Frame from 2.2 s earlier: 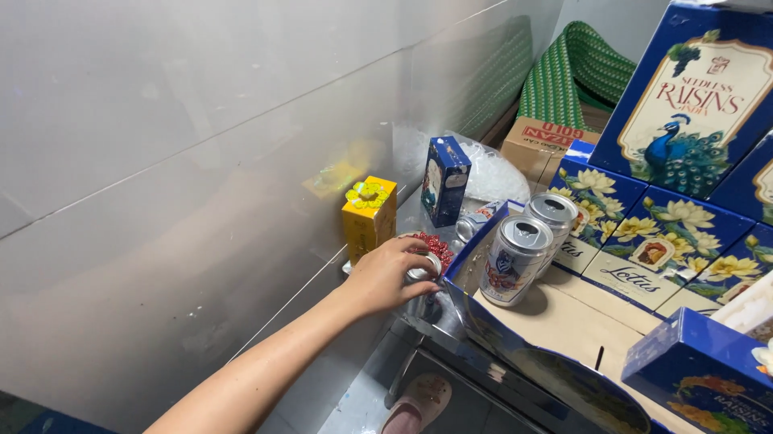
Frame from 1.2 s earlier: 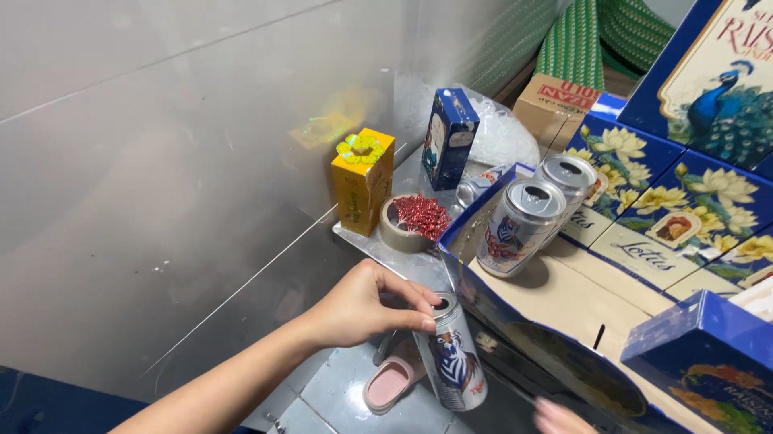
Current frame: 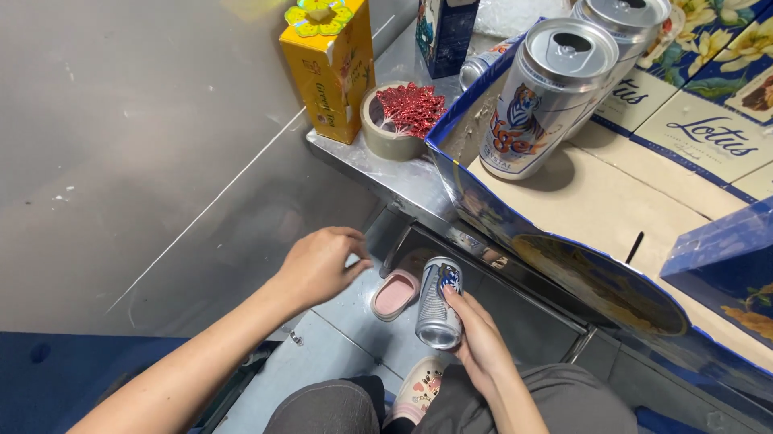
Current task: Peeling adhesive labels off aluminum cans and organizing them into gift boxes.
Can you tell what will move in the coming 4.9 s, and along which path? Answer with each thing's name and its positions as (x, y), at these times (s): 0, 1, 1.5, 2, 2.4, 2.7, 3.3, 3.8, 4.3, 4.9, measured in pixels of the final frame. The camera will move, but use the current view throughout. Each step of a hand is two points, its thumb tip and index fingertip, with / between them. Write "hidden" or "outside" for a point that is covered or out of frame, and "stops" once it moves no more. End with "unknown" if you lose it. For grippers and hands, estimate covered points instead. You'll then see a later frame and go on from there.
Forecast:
silver Tiger beer can: (440, 303) (456, 332) (465, 324) (472, 323) (471, 322) (467, 325) (467, 326) (464, 324) (466, 324) (468, 320)
left hand: (370, 266)/(365, 266) (443, 320)/(441, 317) (415, 302)/(405, 302) (280, 273)/(284, 280) (416, 282)/(420, 278) (442, 302)/(444, 295) (353, 262)/(339, 270) (427, 305)/(430, 298) (408, 277)/(406, 284) (418, 304)/(409, 318)
right hand: (445, 290)/(436, 288) (472, 306)/(453, 303) (492, 300)/(481, 307) (491, 296)/(482, 302) (489, 295)/(479, 300) (489, 298)/(479, 304) (487, 298)/(476, 302) (486, 299)/(475, 306) (492, 299)/(481, 302) (490, 296)/(483, 302)

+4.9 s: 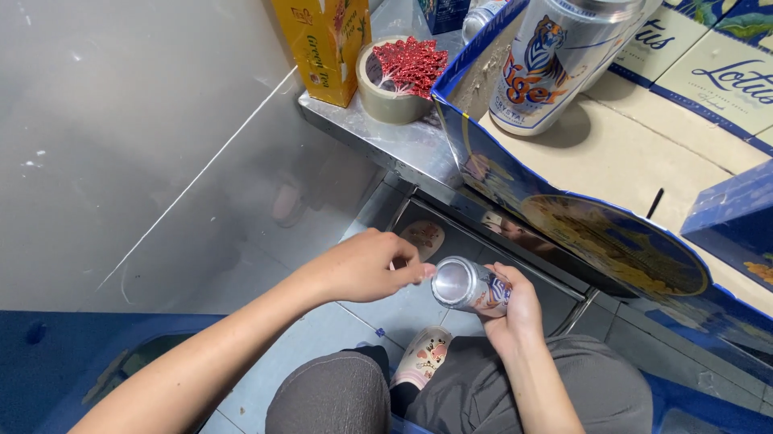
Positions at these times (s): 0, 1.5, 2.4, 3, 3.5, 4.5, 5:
silver Tiger beer can: (471, 287) (464, 278) (488, 278) (480, 278) (479, 280) (469, 287) (473, 283)
left hand: (423, 269)/(413, 284) (414, 263)/(404, 285) (365, 240)/(363, 255) (438, 266)/(426, 284) (431, 271)/(430, 287) (435, 269)/(420, 286) (425, 269)/(417, 286)
right hand: (493, 263)/(486, 269) (527, 249)/(481, 252) (518, 258)/(506, 264) (520, 257)/(506, 265) (518, 255)/(503, 262) (498, 262)/(485, 271) (509, 262)/(493, 268)

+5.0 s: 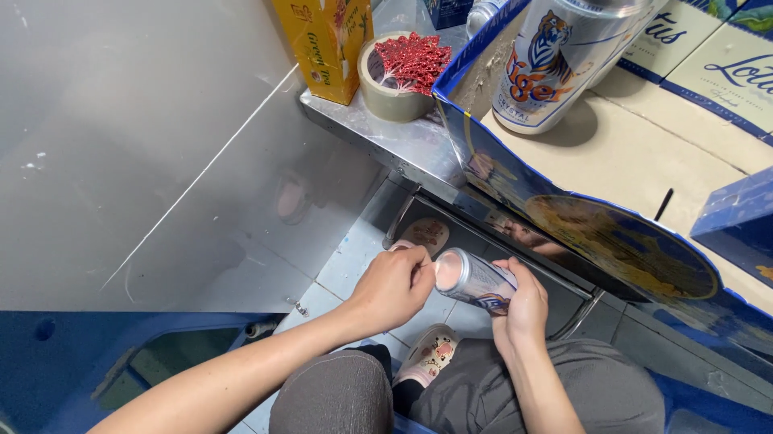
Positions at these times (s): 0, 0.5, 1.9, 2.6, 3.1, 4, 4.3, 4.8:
left hand: (428, 268)/(420, 286) (388, 231)/(378, 257) (371, 215)/(369, 222) (450, 286)/(454, 275) (449, 297)/(450, 286) (447, 304)/(448, 290) (443, 292)/(445, 294) (441, 291)/(442, 290)
right hand: (513, 261)/(498, 267) (497, 261)/(483, 262) (492, 264)/(480, 272) (491, 264)/(481, 271) (487, 263)/(475, 272) (487, 265)/(480, 271) (489, 267)/(482, 275) (501, 264)/(493, 268)

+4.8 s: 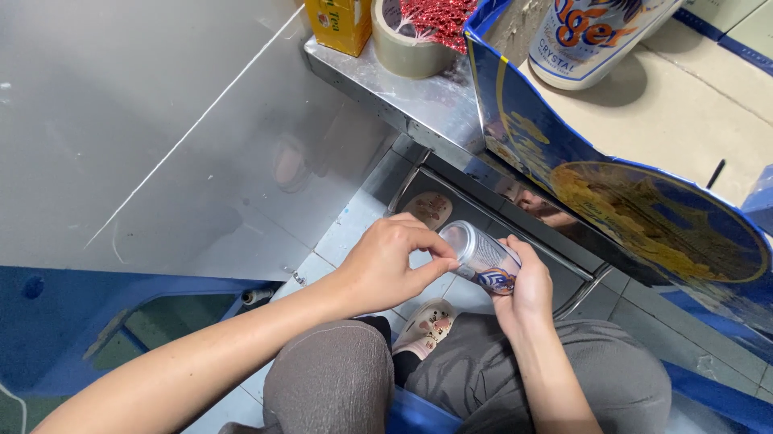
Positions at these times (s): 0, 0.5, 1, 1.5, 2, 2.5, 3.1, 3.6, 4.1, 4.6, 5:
silver Tiger beer can: (482, 258) (483, 259) (483, 260) (488, 257) (488, 259) (494, 255) (486, 259) (484, 259) (509, 279) (502, 263) (492, 262)
left hand: (450, 262)/(451, 261) (455, 262)/(459, 259) (452, 253)/(462, 252) (462, 261)/(468, 246) (458, 265)/(461, 262) (456, 264)/(454, 254) (458, 269)/(454, 260) (465, 262)/(427, 263) (433, 247)/(450, 256) (468, 311)/(473, 284) (464, 278)/(466, 278)
right hand: (510, 238)/(501, 242) (514, 237)/(501, 243) (509, 241)/(502, 243) (515, 236)/(507, 241) (517, 237)/(508, 241) (513, 234)/(505, 239) (507, 238)/(500, 243) (496, 240)/(490, 244) (508, 243)/(514, 253) (517, 250)/(519, 258) (511, 247)/(503, 245)

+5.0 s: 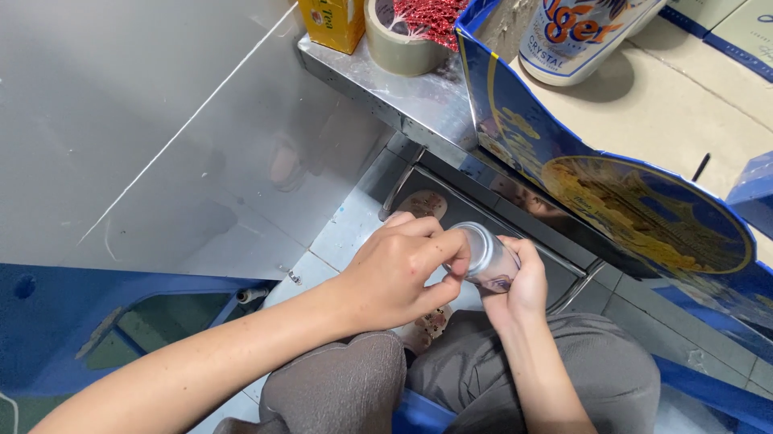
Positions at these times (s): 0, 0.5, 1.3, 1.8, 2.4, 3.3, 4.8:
silver Tiger beer can: (486, 257) (480, 257) (503, 253) (499, 255) (485, 260) (479, 261) (478, 264)
left hand: (457, 271)/(459, 271) (452, 264)/(437, 237) (450, 231)/(414, 217) (451, 269)/(437, 248) (449, 267)/(446, 270) (437, 239)/(429, 231) (416, 268)/(405, 274)
right hand: (504, 242)/(497, 241) (496, 245)/(490, 242) (518, 246)/(508, 245) (515, 246)/(505, 243) (499, 247)/(490, 245) (496, 247)/(489, 244) (522, 247)/(509, 245)

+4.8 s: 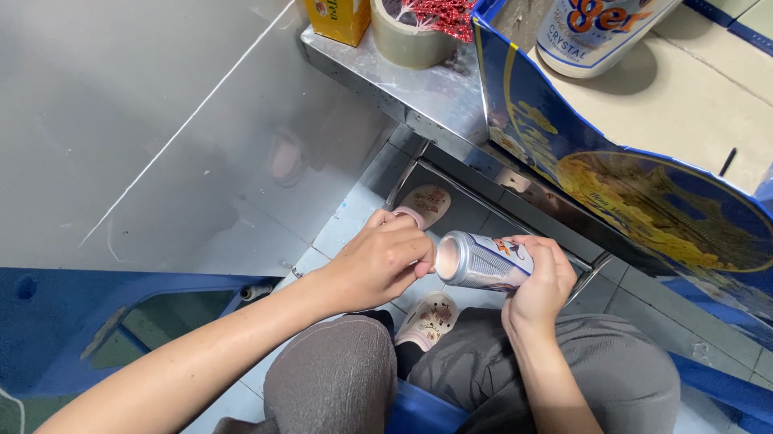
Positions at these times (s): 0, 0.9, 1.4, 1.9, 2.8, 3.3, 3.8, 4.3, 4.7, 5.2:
silver Tiger beer can: (487, 262) (485, 262) (507, 253) (503, 255) (480, 259) (469, 264) (465, 280) (449, 264) (471, 242) (449, 237)
left hand: (425, 266)/(414, 273) (429, 288)/(426, 277) (433, 269)/(438, 265) (442, 248)/(436, 235) (453, 249)/(439, 260) (415, 225)/(419, 239) (453, 251)/(466, 252) (407, 246)/(417, 234) (402, 209)/(398, 217) (422, 262)/(430, 202)
right hand: (532, 244)/(518, 242) (530, 246)/(515, 243) (554, 241)/(541, 241) (510, 237)/(494, 240) (481, 245)/(465, 253) (485, 239)/(473, 247) (481, 248)/(472, 257) (478, 249)/(464, 251) (503, 232)/(470, 243) (491, 257)/(499, 203)

